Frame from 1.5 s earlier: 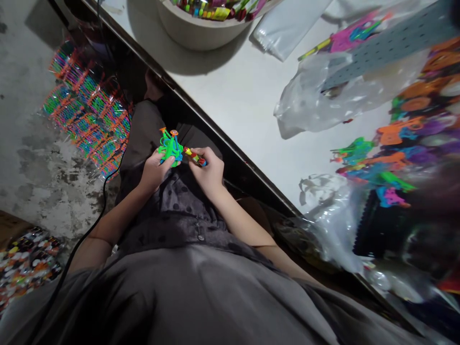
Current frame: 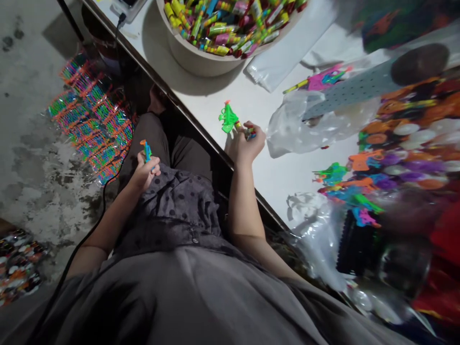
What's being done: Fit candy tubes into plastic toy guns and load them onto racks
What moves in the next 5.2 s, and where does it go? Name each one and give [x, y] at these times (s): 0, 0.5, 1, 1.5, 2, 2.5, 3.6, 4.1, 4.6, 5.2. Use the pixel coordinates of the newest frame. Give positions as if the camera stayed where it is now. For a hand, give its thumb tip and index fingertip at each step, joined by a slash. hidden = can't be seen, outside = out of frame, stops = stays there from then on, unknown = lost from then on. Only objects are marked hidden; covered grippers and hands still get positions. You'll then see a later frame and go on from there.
blue and green toy gun: [147, 151] [166, 155] [163, 161] [164, 162] [165, 162] [185, 140] [216, 104] stops
blue and green toy gun: hidden hidden hidden hidden hidden hidden hidden hidden [275, 64] [189, 148]
yellow candy tube: [241, 128] [235, 108] stops
yellow candy tube: hidden [194, 158] [177, 177] [187, 163] [185, 165] [206, 143] [243, 103] stops
left hand: [158, 156]/[150, 155] [174, 157]/[170, 149] [172, 158]/[168, 159] [173, 164]/[164, 158] [173, 164]/[163, 159] [170, 144]/[168, 141] [144, 124]/[153, 122] [144, 122]/[154, 121] [143, 123]/[154, 123] [184, 138]/[195, 140]
right hand: [241, 126]/[242, 128] [181, 162]/[182, 160] [171, 182]/[171, 174] [179, 165]/[184, 162] [178, 166]/[182, 165] [199, 145]/[200, 141] [315, 43]/[342, 19] [323, 39]/[323, 28] [284, 58]/[297, 28] [191, 156]/[176, 132]

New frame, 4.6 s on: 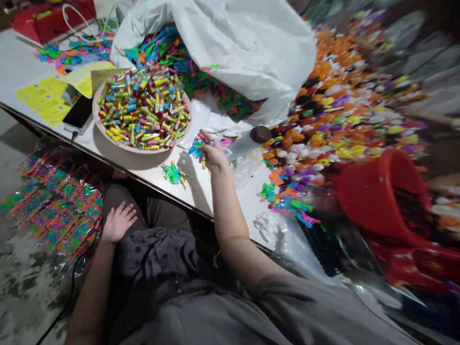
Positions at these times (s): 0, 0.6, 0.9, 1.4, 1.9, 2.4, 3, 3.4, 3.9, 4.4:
green toy gun: [172, 175] [172, 175] [172, 175] [169, 176] [172, 163] stops
blue and green toy gun: [171, 172] [171, 172] [171, 172] [169, 172] [172, 160] [177, 172] [177, 172] [177, 172] [177, 172] hidden
blue and green toy gun: [196, 148] [162, 225] [147, 241] [133, 248] [135, 238] [136, 236] [145, 232] [145, 233] [145, 230] [172, 168]
blue-ended candy tube: hidden hidden hidden hidden hidden [180, 202] [162, 227] [161, 227] [158, 227] [185, 170]
left hand: [115, 206]/[125, 203] [155, 216]/[164, 214] [139, 232]/[149, 224] [127, 239]/[134, 229] [133, 230]/[132, 229] [141, 231]/[132, 230] [151, 230]/[140, 226] [150, 232]/[140, 229] [151, 230]/[142, 225] [130, 210]/[129, 206]
right hand: [199, 146]/[198, 130] [166, 233]/[146, 217] [171, 215]/[159, 196] [171, 181]/[168, 164] [172, 169]/[173, 154] [173, 205]/[177, 202] [157, 231]/[158, 225] [157, 231]/[157, 227] [155, 233]/[156, 232] [182, 169]/[184, 165]

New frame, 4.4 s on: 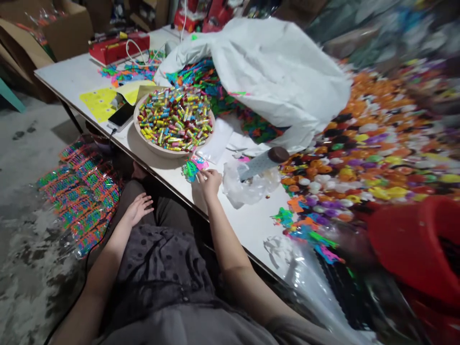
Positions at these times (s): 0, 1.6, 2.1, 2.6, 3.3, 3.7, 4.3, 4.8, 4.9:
blue and green toy gun: [190, 170] [195, 179] stops
pink toy gun: hidden hidden hidden hidden hidden [292, 108] [176, 215] [161, 232] [161, 229]
blue-labelled candy tube: hidden hidden hidden [316, 154] [326, 121] [333, 96] [207, 229] [194, 228] [190, 228]
yellow candy tube: hidden hidden hidden hidden hidden [335, 102] [268, 171] [204, 236] [202, 236]
left hand: [146, 197]/[146, 194] [135, 184]/[144, 186] [142, 183]/[148, 181] [139, 183]/[145, 184] [144, 180]/[150, 187] [146, 180]/[155, 182] [177, 208]/[181, 206] [164, 209]/[165, 222] [158, 208]/[165, 219]
right hand: [199, 172]/[202, 170] [319, 162]/[312, 158] unknown

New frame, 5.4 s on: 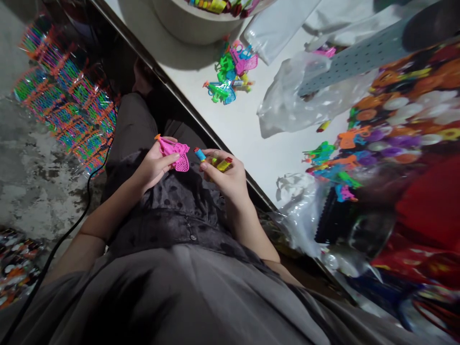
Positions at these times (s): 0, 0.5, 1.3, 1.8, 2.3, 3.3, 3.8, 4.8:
pink toy gun: [175, 153] [175, 159] [196, 115] [232, 66] stops
blue-labelled candy tube: [202, 156] [197, 162] [214, 125] [242, 70] hidden hidden hidden hidden
orange and blue toy gun: hidden hidden hidden hidden hidden [170, 140] [163, 148] [174, 158]
yellow candy tube: [223, 165] [218, 170] [226, 134] [289, 47] [254, 89] [189, 166] [197, 151] [194, 149]
left hand: [181, 154]/[176, 142] [183, 158]/[177, 147] [171, 123]/[169, 117] [144, 119]/[145, 117] [130, 101]/[142, 108] [174, 118]/[184, 140] [176, 146]/[171, 144] [184, 158]/[185, 150]
right hand: [199, 163]/[199, 155] [196, 171]/[196, 165] [215, 127]/[214, 126] [280, 21]/[278, 25] outside [186, 151]/[179, 142] [185, 148]/[189, 143] [187, 145]/[188, 152]

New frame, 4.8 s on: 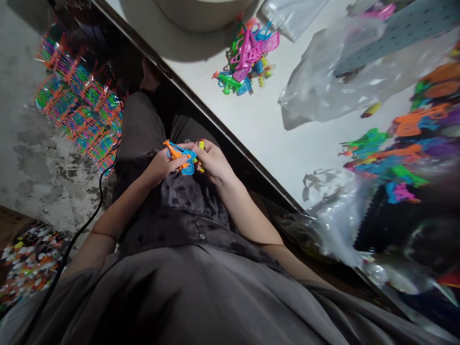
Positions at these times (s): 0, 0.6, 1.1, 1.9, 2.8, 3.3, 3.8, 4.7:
orange and blue toy gun: [181, 157] [176, 154] [177, 156] [181, 145] [241, 41] stops
yellow candy tube: [202, 147] [203, 148] [199, 153] [202, 144] [256, 61] stops
yellow-green candy tube: hidden hidden hidden hidden [187, 113] hidden hidden [194, 147]
left hand: [190, 158]/[191, 149] [185, 154]/[184, 144] [186, 155]/[185, 146] [175, 137]/[178, 134] [180, 132]/[181, 127] [145, 110]/[147, 111] [141, 109]/[145, 109] [189, 125]/[188, 117]
right hand: [192, 144]/[194, 151] [196, 152]/[196, 147] [192, 158]/[196, 154] [200, 146]/[197, 141] [186, 114]/[184, 113] outside outside [188, 152]/[186, 143]

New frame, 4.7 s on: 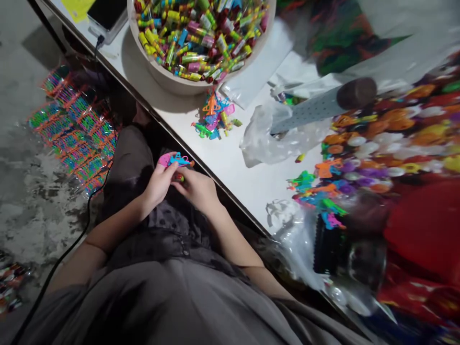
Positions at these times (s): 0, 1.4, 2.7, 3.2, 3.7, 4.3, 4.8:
pink and blue toy gun: [173, 160] [163, 173] [220, 100] [216, 95] [213, 102] stops
yellow-green candy tube: [180, 177] [184, 176] [231, 112] [228, 107] [222, 114] stops
left hand: [177, 161]/[176, 153] [172, 172]/[166, 167] [133, 148]/[140, 147] [126, 146]/[135, 143] [127, 146]/[136, 142] [127, 147]/[133, 145] [124, 149]/[135, 148]
right hand: [175, 181]/[174, 173] [179, 183]/[184, 175] [222, 112]/[218, 116] [228, 101]/[225, 107] [236, 118]/[233, 114] [263, 8]/outside outside

